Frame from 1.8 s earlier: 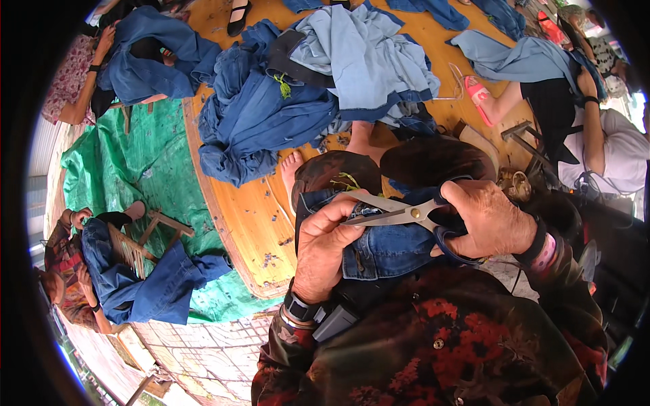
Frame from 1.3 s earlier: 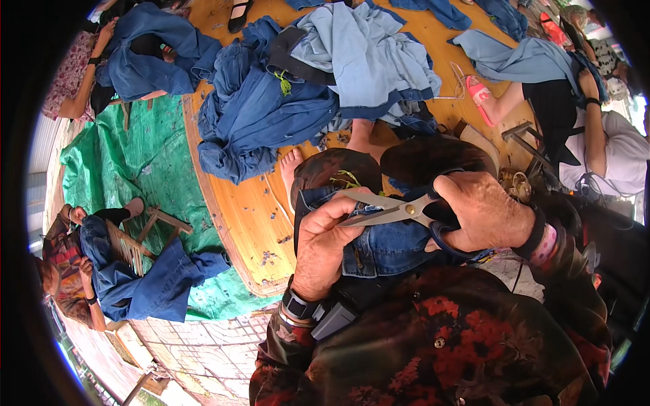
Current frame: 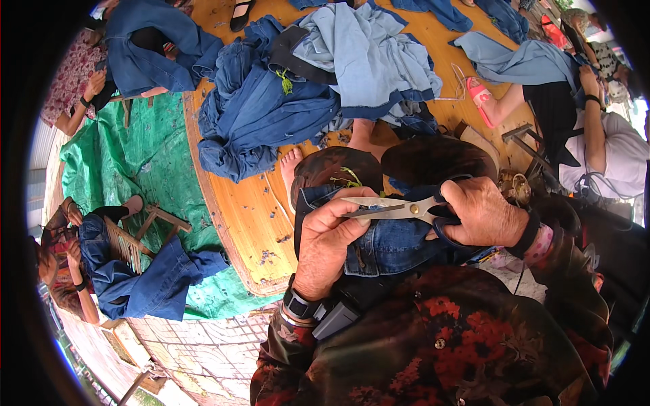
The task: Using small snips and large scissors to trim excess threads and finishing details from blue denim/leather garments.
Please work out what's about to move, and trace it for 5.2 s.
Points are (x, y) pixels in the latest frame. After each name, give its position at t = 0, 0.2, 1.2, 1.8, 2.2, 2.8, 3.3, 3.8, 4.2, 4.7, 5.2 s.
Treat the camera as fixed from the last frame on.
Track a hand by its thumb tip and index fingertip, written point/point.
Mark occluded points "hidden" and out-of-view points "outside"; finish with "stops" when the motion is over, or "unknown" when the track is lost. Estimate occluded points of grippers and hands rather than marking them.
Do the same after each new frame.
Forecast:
large scissors with navy handles: (414, 209) (416, 208) (428, 224) (422, 221) (421, 219) (419, 217) (466, 172) (431, 191) (398, 187) (411, 190) (426, 180)
dark blue jeans with green tie: (391, 242) (394, 241) (397, 253) (395, 253) (394, 252) (396, 249) (412, 246) (405, 261) (402, 269) (410, 278) (428, 269)
left hand: (366, 222)/(369, 206) (367, 221)/(370, 206) (368, 244)/(370, 223) (370, 245)/(371, 219) (368, 241)/(369, 220) (367, 238)/(371, 222) (365, 262)/(362, 244) (363, 249)/(363, 244) (372, 245)/(378, 224) (388, 277)/(374, 270) (405, 268)/(399, 276)
right hand: (437, 232)/(449, 199) (438, 229)/(450, 200) (449, 241)/(466, 207) (452, 234)/(460, 202) (454, 233)/(461, 203) (447, 230)/(457, 205) (455, 222)/(466, 209) (413, 259)/(441, 222) (400, 248)/(426, 223) (413, 244)/(429, 216) (425, 238)/(443, 212)

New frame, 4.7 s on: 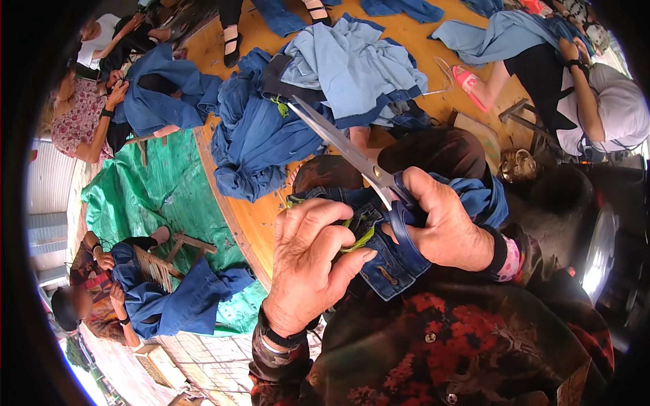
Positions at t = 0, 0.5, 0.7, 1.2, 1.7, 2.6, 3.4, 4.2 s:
large scissors with navy handles: (376, 173) (388, 162) (408, 144) (394, 150) (390, 162) (371, 297) (450, 152) (391, 157)
dark blue jeans with green tie: (386, 249) (401, 238) (403, 221) (398, 225) (411, 240) (429, 200) (427, 208) (421, 245)
left hand: (366, 250)/(346, 241) (376, 238)/(364, 241) (367, 250)/(359, 252) (352, 222)/(343, 184) (377, 210)/(392, 196) (362, 211)/(374, 207) (383, 205)/(388, 196) (421, 270)/(418, 267)
right hand: (389, 220)/(396, 192) (400, 214)/(409, 187) (406, 205)/(418, 179) (403, 207)/(423, 186) (404, 217)/(412, 194) (421, 270)/(424, 259) (438, 209)/(432, 190) (403, 229)/(400, 203)

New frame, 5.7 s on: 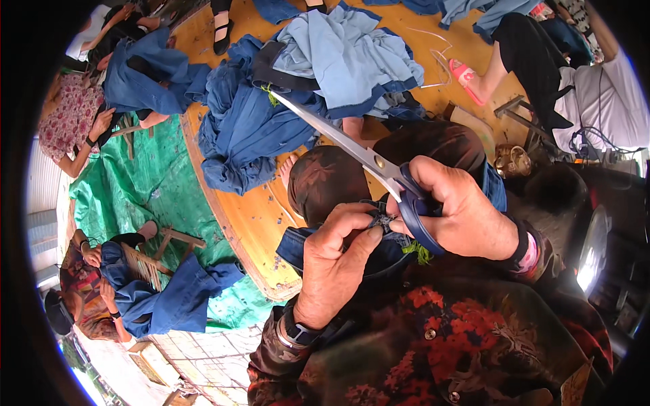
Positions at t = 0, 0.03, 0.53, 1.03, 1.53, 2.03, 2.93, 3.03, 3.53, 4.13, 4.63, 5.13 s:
large scissors with navy handles: (379, 163) (376, 168) (364, 154) (439, 159) (421, 218) (419, 219) (403, 222) (403, 223) (409, 217) (423, 193) (416, 169) (418, 171)
dark blue jeans with green tie: (386, 244) (385, 244) (396, 245) (393, 227) (400, 232) (398, 232) (395, 233) (395, 234) (394, 233) (391, 230) (389, 222) (393, 224)
left hand: (379, 231)/(377, 224) (379, 231)/(376, 223) (383, 226)/(376, 208) (372, 219)/(365, 211) (373, 217)/(365, 209) (371, 219)/(362, 207) (369, 219)/(359, 208) (369, 219)/(358, 208) (366, 225)/(354, 209) (365, 227)/(354, 207) (365, 248)/(362, 220) (374, 237)/(364, 225)
right hand: (395, 215)/(408, 192) (396, 218)/(407, 193) (391, 205)/(408, 186) (424, 226)/(448, 187) (438, 259)/(458, 219) (442, 263)/(460, 223) (424, 267)/(444, 225) (424, 265)/(445, 226) (427, 257)/(445, 227) (430, 248)/(447, 214) (420, 233)/(426, 218) (411, 248)/(428, 221)

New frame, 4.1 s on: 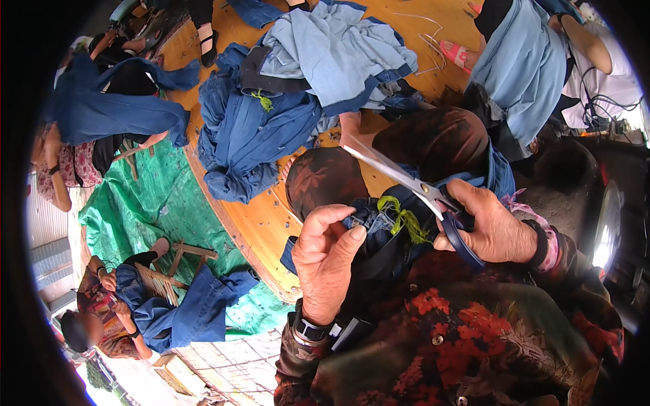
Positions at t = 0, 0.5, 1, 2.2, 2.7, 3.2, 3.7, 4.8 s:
large scissors with navy handles: (424, 189) (411, 167) (413, 169) (356, 157) (364, 142) (334, 223) (351, 177) (376, 171)
dark blue jeans with green tie: (391, 231) (386, 225) (391, 228) (391, 235) (390, 221) (386, 258) (382, 242) (394, 240)
left hand: (364, 231)/(351, 211) (365, 253)/(357, 227) (372, 242)/(359, 231) (359, 218)/(362, 195) (359, 220)/(367, 202) (362, 217)/(365, 197) (369, 215)/(367, 197) (378, 234)/(378, 227)
right hand: (434, 248)/(451, 209) (419, 236)/(427, 217) (411, 251)/(428, 220) (394, 197)/(409, 167) (394, 187)/(409, 168) (391, 223)/(398, 195) (394, 208)/(403, 185) (398, 217)/(395, 199)

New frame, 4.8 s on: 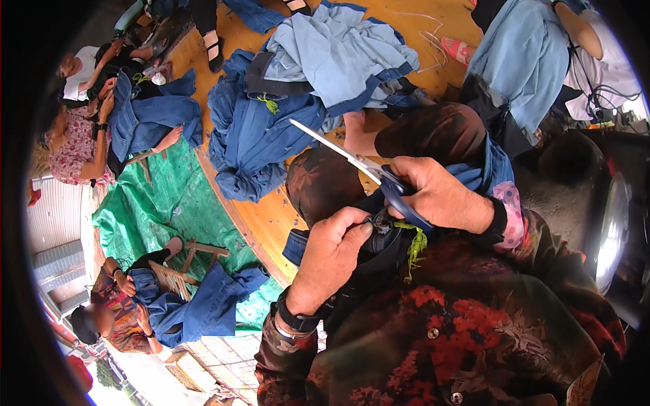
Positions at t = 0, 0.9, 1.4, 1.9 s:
large scissors with navy handles: (367, 167) (372, 164) (364, 168) (335, 221)
dark blue jeans with green tie: (386, 233) (387, 238) (384, 242) (377, 254)
left hand: (370, 228)/(370, 221) (370, 235)/(375, 223) (372, 239)/(368, 229) (368, 226)/(369, 200)
right hand: (389, 211)/(387, 194) (391, 225)/(387, 208) (383, 217)/(380, 209) (385, 224)/(386, 198)

